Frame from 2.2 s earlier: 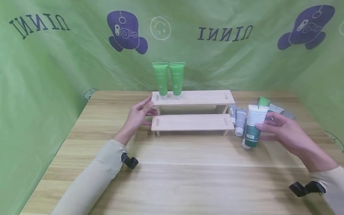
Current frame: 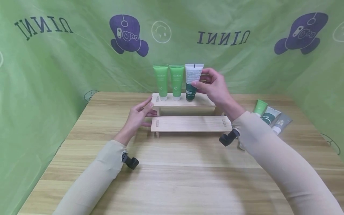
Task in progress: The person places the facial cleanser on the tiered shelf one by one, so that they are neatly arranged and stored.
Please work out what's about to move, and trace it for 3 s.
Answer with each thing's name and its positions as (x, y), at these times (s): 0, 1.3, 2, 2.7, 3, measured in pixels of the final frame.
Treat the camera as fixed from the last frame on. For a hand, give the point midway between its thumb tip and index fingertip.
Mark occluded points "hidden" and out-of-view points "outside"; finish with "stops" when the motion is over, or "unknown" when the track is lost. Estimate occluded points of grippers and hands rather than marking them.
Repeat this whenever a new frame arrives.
right hand: (195, 78) (194, 81) (197, 83) (220, 94) (238, 101)

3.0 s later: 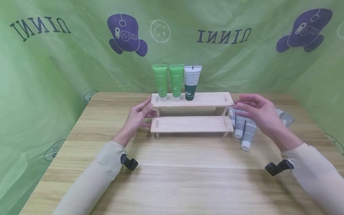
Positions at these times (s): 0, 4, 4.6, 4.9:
large gray cleanser tube: (287, 120) (286, 125) (279, 121) (275, 118)
right hand: (239, 101) (290, 124) unknown

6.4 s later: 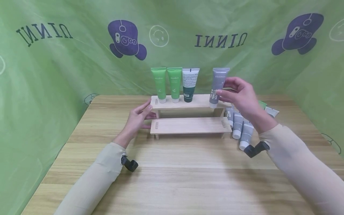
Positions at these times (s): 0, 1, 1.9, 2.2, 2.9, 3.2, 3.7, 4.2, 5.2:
large gray cleanser tube: (217, 88) (206, 83) stops
right hand: (219, 86) (208, 82) (207, 82) (207, 83) (217, 87) (231, 90) (257, 99) (274, 111) unknown

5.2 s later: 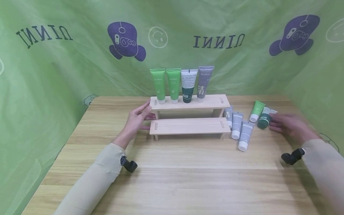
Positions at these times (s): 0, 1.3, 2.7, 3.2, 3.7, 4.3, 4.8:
white and dark green cleanser tube: hidden (265, 117) (270, 119) (268, 114) (256, 104) (236, 89) (225, 86)

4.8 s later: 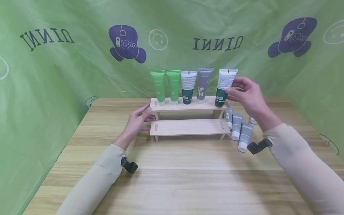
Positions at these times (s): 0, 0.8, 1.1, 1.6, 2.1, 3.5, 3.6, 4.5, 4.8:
right hand: (228, 85) (224, 84) (223, 85) (223, 85) (223, 84) (259, 96) (262, 99) (262, 109) (261, 111)

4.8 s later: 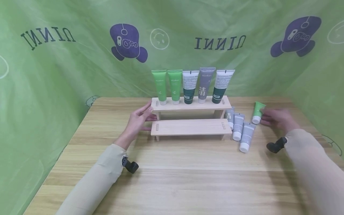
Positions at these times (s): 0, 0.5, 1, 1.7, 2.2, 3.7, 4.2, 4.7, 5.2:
light green cleanser tube: (258, 113) (257, 112) (256, 112) (255, 112) (256, 112) (238, 111) (211, 119) (183, 119) (167, 117)
right hand: (263, 112) (261, 113) (260, 111) (261, 111) (258, 113) (242, 112) (213, 119) (185, 120) (169, 117)

